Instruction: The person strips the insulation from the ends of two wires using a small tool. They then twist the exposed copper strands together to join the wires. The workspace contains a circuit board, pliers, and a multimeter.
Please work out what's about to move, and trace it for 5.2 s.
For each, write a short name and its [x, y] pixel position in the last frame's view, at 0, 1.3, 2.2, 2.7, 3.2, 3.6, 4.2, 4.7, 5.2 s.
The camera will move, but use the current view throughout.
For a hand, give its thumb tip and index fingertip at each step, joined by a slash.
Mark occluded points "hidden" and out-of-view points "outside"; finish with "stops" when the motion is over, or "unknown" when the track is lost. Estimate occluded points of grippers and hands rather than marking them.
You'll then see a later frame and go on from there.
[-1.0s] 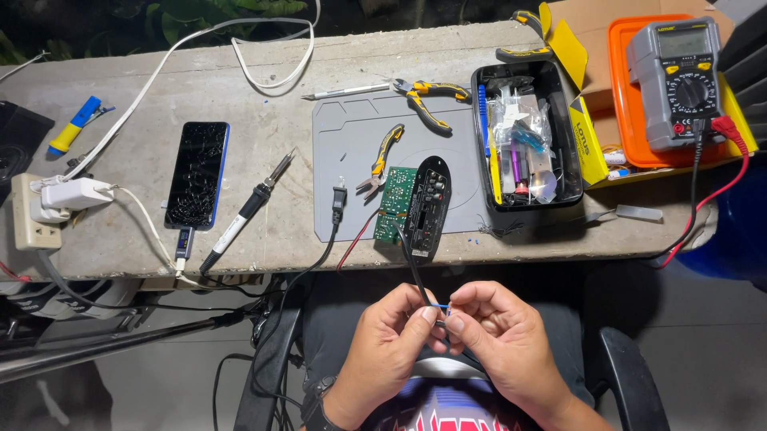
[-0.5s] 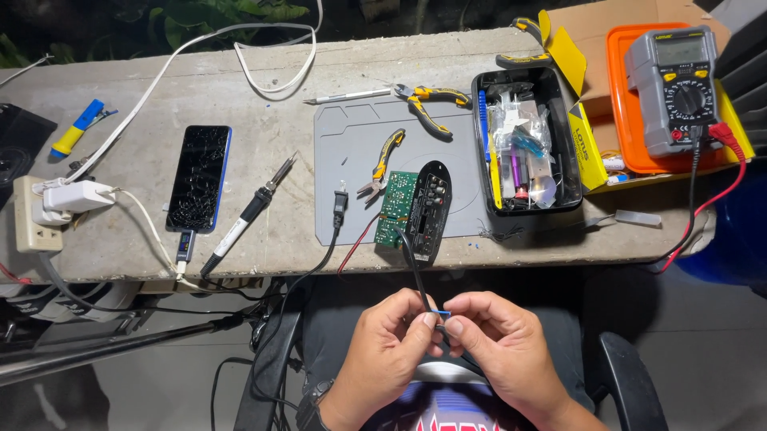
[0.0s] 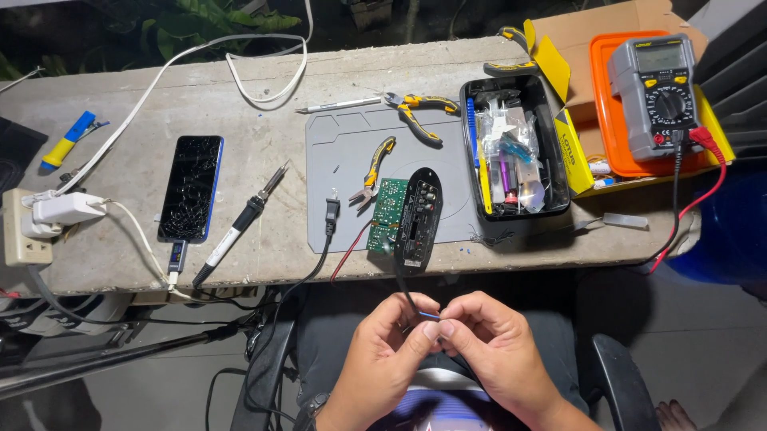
black cables with blue wire ends: [423, 315] [413, 312] [411, 309] [408, 308] [405, 309] [406, 307] [403, 297] [403, 300] [407, 303]
left hand: [439, 326]/[440, 313] [419, 313]/[421, 323] [418, 307]/[422, 308] [409, 304]/[412, 301] [407, 304]/[411, 307] [410, 307]/[415, 304] [408, 297]/[411, 296] [410, 301]/[411, 302] [416, 305]/[416, 307]
right hand: [439, 327]/[443, 325] [428, 337]/[434, 324] [425, 331]/[431, 316] [429, 323]/[439, 302] [422, 327]/[434, 310] [422, 322]/[433, 311] [421, 316]/[423, 319] [419, 307]/[416, 301] [423, 305]/[425, 315]

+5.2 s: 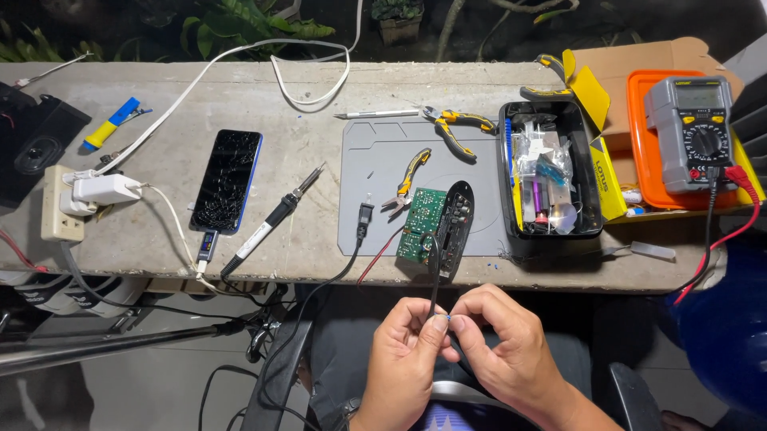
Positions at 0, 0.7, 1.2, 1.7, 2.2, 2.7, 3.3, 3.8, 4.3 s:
black cables with blue wire ends: [437, 314] [445, 321] [450, 323] [441, 325] [443, 325] [443, 325] [447, 327] [449, 323] [411, 300]
left hand: [444, 317]/[444, 319] [455, 330]/[455, 325] [452, 327]/[455, 333] [446, 326]/[448, 323] [448, 330]/[450, 325] [448, 328]/[453, 328] [452, 329]/[454, 333] [450, 329]/[452, 317] [417, 310]/[417, 301]
right hand: [456, 317]/[457, 327] [466, 319]/[470, 337] [467, 330]/[473, 338] [475, 319]/[472, 316] [463, 335]/[465, 325] [461, 331]/[461, 322] [463, 328]/[463, 330] [464, 323]/[468, 338] [427, 303]/[431, 317]

